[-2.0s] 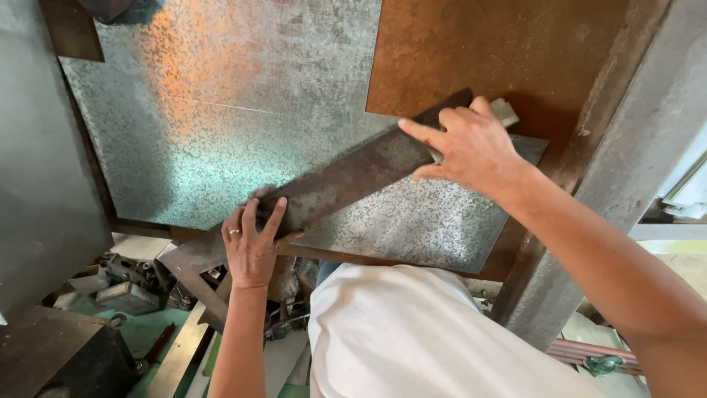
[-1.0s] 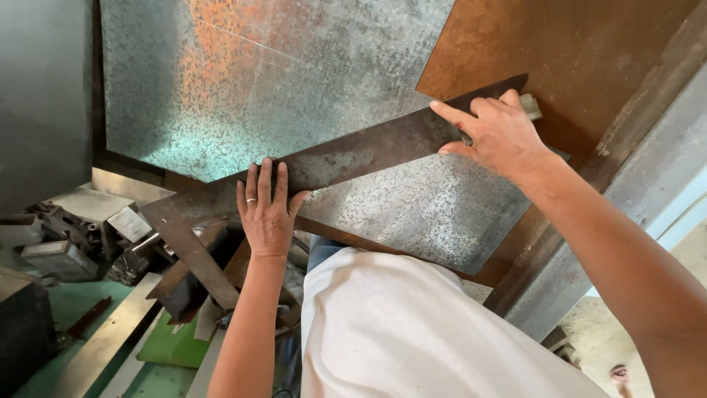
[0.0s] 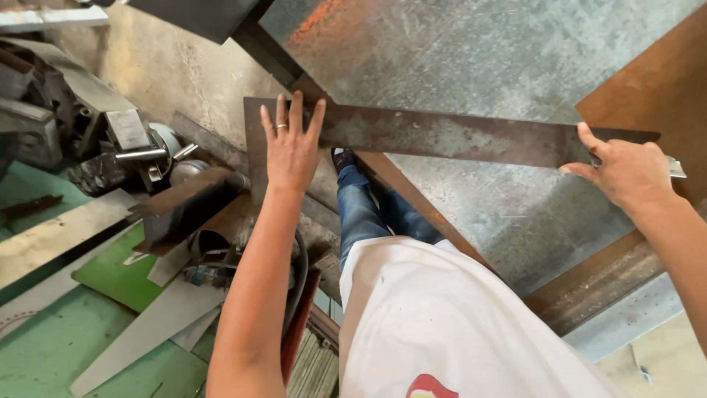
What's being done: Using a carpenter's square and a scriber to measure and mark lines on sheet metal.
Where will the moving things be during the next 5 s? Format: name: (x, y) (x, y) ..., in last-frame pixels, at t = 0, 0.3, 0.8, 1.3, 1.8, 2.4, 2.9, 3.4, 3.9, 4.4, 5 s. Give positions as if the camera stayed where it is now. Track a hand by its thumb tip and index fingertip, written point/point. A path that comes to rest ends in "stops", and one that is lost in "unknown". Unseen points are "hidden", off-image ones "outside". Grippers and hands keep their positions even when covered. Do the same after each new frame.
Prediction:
steel carpenter's square: (425, 134) (420, 136) (419, 140) (428, 133) (433, 128) (498, 122) (527, 122) (545, 123) (546, 125) (539, 121) (479, 117)
small flat metal scriber: (669, 167) (678, 169) (675, 177) (692, 164) (690, 154) (706, 153) (699, 146) (706, 162) (706, 144) (702, 133) (691, 119)
left hand: (324, 148)/(321, 99) (314, 135)/(323, 105) (313, 137)/(329, 106) (304, 140)/(326, 102) (303, 139)/(325, 101) (505, 171)/(519, 128) (496, 180)/(505, 134) (493, 181)/(507, 137) (495, 180)/(507, 139) (492, 175)/(503, 133) (482, 163)/(491, 123)
right hand: (566, 175)/(586, 124) (573, 175)/(589, 125) (573, 180)/(589, 135) (582, 168)/(598, 115) (578, 158)/(599, 104) (600, 158)/(616, 108) (609, 154)/(633, 98) (622, 159)/(645, 105) (627, 157)/(643, 107) (620, 152)/(638, 100) (595, 136)/(608, 85)

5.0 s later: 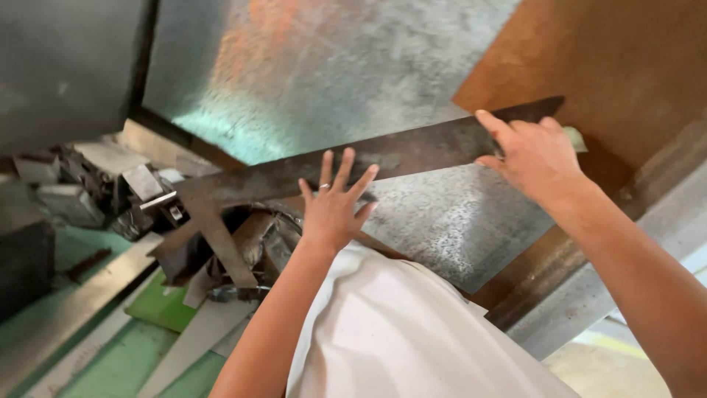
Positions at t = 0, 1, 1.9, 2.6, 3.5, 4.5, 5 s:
steel carpenter's square: (359, 161) (327, 162) (320, 163) (319, 166) (337, 138) (238, 106) (303, 196)
small flat metal scriber: (571, 139) (430, 154) (379, 127) hidden (422, 105) (405, 154) (444, 324)
left hand: (373, 204)/(374, 165) (377, 200)/(403, 170) (376, 200)/(398, 171) (375, 201)/(387, 167) (326, 190)/(305, 137) (157, 109)/(163, 62) (188, 113)/(250, 106)
right hand: (482, 164)/(484, 112) (421, 172)/(427, 158) (384, 139)/(392, 131) (388, 147)/(381, 136) (414, 115)/(427, 114) (374, 192)/(423, 113) (383, 326)/(472, 303)

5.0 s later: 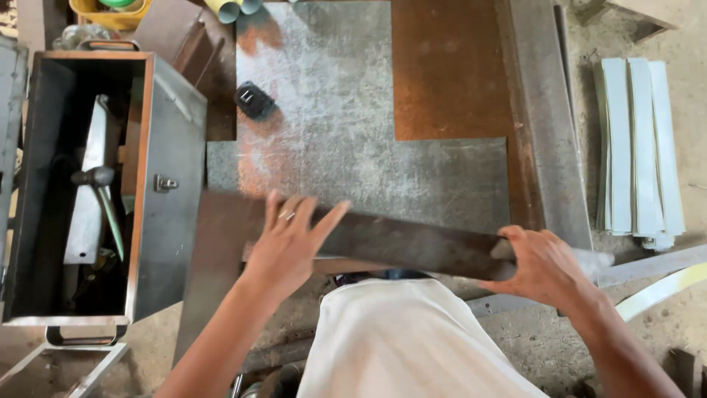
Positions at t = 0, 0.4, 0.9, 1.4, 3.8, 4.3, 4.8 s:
steel carpenter's square: (381, 240) (528, 116) (540, 123) (533, 70) hidden hidden hidden
small flat metal scriber: (504, 250) (572, 204) (556, 168) (545, 92) (307, 200) (308, 208) (309, 216)
left hand: (300, 239)/(341, 198) (490, 71)/(536, 53) (537, 93)/(547, 77) (507, 155)/(513, 143) unknown
right hand: (482, 286)/(502, 229) (529, 212)/(578, 209) (521, 169)/(570, 173) (543, 101)/(556, 89) (302, 211)/(304, 193) (311, 212)/(310, 202) (310, 225)/(306, 208)

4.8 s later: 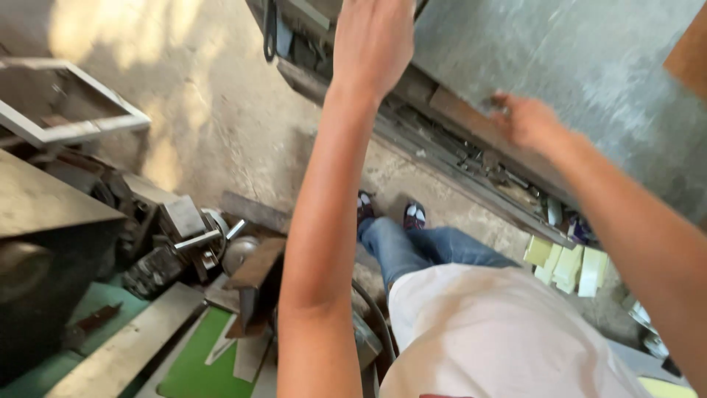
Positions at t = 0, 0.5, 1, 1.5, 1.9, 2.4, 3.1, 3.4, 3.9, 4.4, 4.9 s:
small flat metal scriber: (497, 107) (499, 38) (478, 22) outside outside outside outside outside hidden hidden hidden
right hand: (495, 116)/(497, 97) (476, 46)/(482, 35) (462, 14)/(462, 15) outside outside outside outside outside outside outside outside

